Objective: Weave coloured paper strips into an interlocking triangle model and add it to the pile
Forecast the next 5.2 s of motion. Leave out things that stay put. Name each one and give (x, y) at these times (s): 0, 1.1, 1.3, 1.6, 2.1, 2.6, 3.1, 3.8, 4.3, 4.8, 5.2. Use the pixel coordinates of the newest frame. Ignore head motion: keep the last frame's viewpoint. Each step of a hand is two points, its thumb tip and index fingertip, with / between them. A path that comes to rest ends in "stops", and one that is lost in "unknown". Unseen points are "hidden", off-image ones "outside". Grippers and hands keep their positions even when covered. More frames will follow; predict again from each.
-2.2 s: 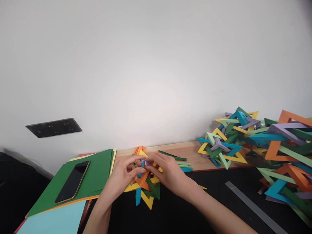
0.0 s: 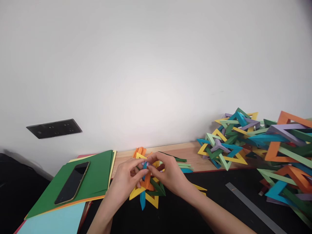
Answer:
left hand: (148, 169)/(150, 163) (150, 172)/(151, 167) (150, 172)/(150, 168) (151, 171)/(150, 168) (151, 169)/(151, 169) (151, 167)/(150, 168) (150, 168)/(150, 167) (150, 168)/(150, 168) (149, 178)/(152, 172) (149, 174)/(152, 161) (150, 175)/(154, 162)
right hand: (151, 166)/(146, 164) (150, 168)/(148, 167) (150, 167)/(148, 167) (151, 168)/(148, 168) (152, 169)/(148, 169) (151, 168)/(146, 168) (150, 167)/(146, 169) (150, 166)/(145, 168) (152, 175)/(145, 176) (153, 170)/(148, 172) (154, 171)/(149, 173)

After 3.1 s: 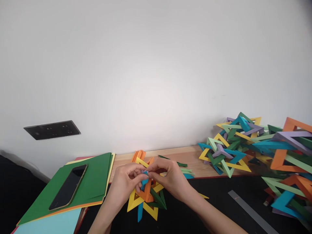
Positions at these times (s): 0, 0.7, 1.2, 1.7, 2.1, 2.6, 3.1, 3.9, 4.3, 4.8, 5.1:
partly woven multicoloured paper triangle model: (146, 190) (145, 190) (147, 194) (148, 193) (148, 193) (146, 192) (143, 206) (152, 205) (155, 192) (153, 200) (156, 219)
folded purple paper strip: hidden hidden hidden hidden hidden hidden (148, 202) (161, 223) (163, 203) (159, 198) (162, 231)
left hand: (149, 174)/(150, 174) (150, 174)/(150, 175) (149, 185)/(152, 179) (149, 181)/(152, 166) (150, 182)/(154, 168) (135, 181)/(135, 175) (117, 212)/(123, 204) (138, 218)/(135, 204) (145, 197)/(142, 191) (122, 197)/(121, 193) outside/(140, 223)
right hand: (149, 174)/(145, 175) (149, 173)/(144, 174) (152, 183)/(144, 183) (152, 177)/(147, 179) (154, 178)/(149, 180) (150, 176)/(146, 175) (175, 198)/(168, 192) (180, 224)/(175, 209) (185, 210)/(179, 201) (183, 212)/(177, 202) (179, 220)/(172, 208)

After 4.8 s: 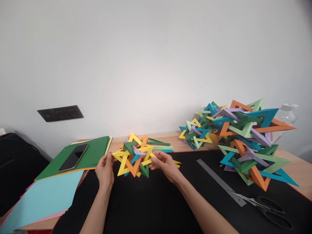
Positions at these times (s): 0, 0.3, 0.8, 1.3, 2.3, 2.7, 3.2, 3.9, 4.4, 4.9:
partly woven multicoloured paper triangle model: (134, 156) (133, 160) (132, 163) (132, 166) (132, 164) (131, 160) (130, 154) (131, 152) stops
folded purple paper strip: (137, 151) (133, 159) (133, 161) (131, 165) (132, 161) (134, 159) (161, 163) stops
left hand: (113, 154)/(112, 154) (123, 168)/(121, 157) (128, 167)/(131, 160) (129, 170)/(134, 164) (127, 164)/(129, 160) (127, 158)/(131, 156) (127, 149)/(132, 146) (126, 147)/(130, 144) (128, 147)/(132, 144) (128, 146)/(132, 144)
right hand: (152, 159)/(151, 157) (148, 162)/(147, 160) (144, 160)/(142, 159) (135, 163)/(137, 168) (150, 157)/(148, 157) (152, 160)/(152, 163) (182, 162)/(180, 168) (165, 140)/(163, 143) (162, 144)/(161, 148) (162, 142)/(161, 146)

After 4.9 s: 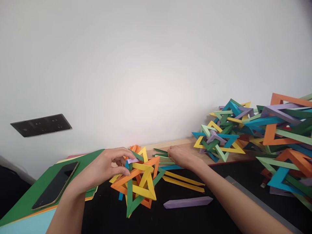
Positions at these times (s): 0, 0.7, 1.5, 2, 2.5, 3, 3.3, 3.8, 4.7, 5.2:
partly woven multicoloured paper triangle model: (137, 180) (135, 179) (134, 176) (134, 176) (136, 179) (142, 181) (144, 183) stops
folded light green paper strip: (166, 159) (163, 145) (165, 167) (152, 169) (147, 168) (147, 171) (145, 167) stops
left hand: (132, 171)/(137, 165) (131, 164)/(134, 159) (128, 160)/(132, 155) (130, 160)/(133, 156) (135, 163)/(135, 160) (143, 164)/(144, 164) (144, 165)/(146, 164) (138, 169)/(144, 167) (138, 171)/(143, 165) (138, 170)/(146, 163)
right hand: (175, 155)/(174, 160) (161, 152)/(161, 148) (182, 175)/(183, 175) (163, 175)/(167, 178) (164, 180)/(164, 178) (155, 161)/(154, 162) (146, 171)/(147, 168) (144, 174)/(146, 170) (144, 170)/(143, 164) (145, 169)/(141, 164)

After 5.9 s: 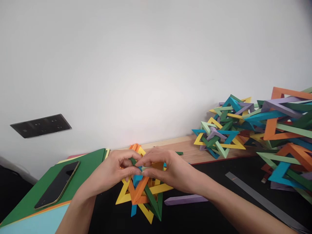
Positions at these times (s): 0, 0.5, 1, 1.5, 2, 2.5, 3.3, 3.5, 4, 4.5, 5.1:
partly woven multicoloured paper triangle model: (144, 185) (145, 186) (145, 186) (146, 186) (144, 184) (144, 184) (145, 179) (144, 179) (145, 181) stops
folded light green paper strip: (144, 172) (148, 172) (148, 169) (149, 168) (148, 169) (148, 169) (155, 183) (148, 190) (144, 193) (142, 195) (142, 196)
left hand: (142, 169)/(144, 169) (144, 168)/(143, 168) (145, 168)/(145, 165) (146, 164)/(148, 161) (142, 157)/(142, 150) (143, 157)/(142, 149) (143, 155)/(139, 150) (141, 158)/(141, 158) (144, 165)/(147, 157) (142, 168)/(145, 161) (141, 169)/(146, 161)
right hand: (143, 170)/(135, 171) (146, 167)/(139, 172) (146, 163)/(141, 163) (147, 161)/(140, 160) (146, 161)/(141, 158) (147, 161)/(143, 160) (149, 163)/(145, 164) (147, 162)/(145, 162) (147, 162)/(145, 162) (146, 164)/(144, 164) (148, 165)/(143, 166)

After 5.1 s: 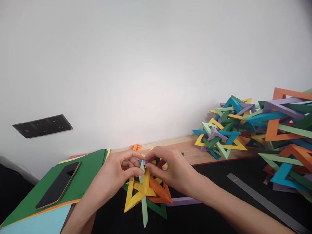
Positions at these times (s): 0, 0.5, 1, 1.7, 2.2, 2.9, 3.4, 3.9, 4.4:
partly woven multicoloured paper triangle model: (146, 183) (148, 184) (150, 186) (151, 185) (151, 185) (151, 184) (151, 184) (151, 185) (152, 187)
folded light green paper strip: (143, 196) (147, 197) (151, 200) (151, 200) (153, 200) (152, 199) (151, 200) (151, 201) (150, 203)
left hand: (142, 169)/(147, 162) (145, 170)/(147, 164) (152, 172)/(148, 167) (154, 168)/(149, 166) (153, 168)/(148, 166) (154, 166)/(147, 163) (155, 168)/(148, 165) (155, 169)/(148, 167) (156, 177)/(151, 170)
right hand: (149, 165)/(145, 167) (148, 167)/(147, 168) (150, 166)/(149, 169) (149, 166)/(149, 168) (150, 165)/(148, 168) (150, 164)/(146, 165) (152, 167)/(145, 167) (152, 166)/(144, 167) (151, 169)/(146, 173)

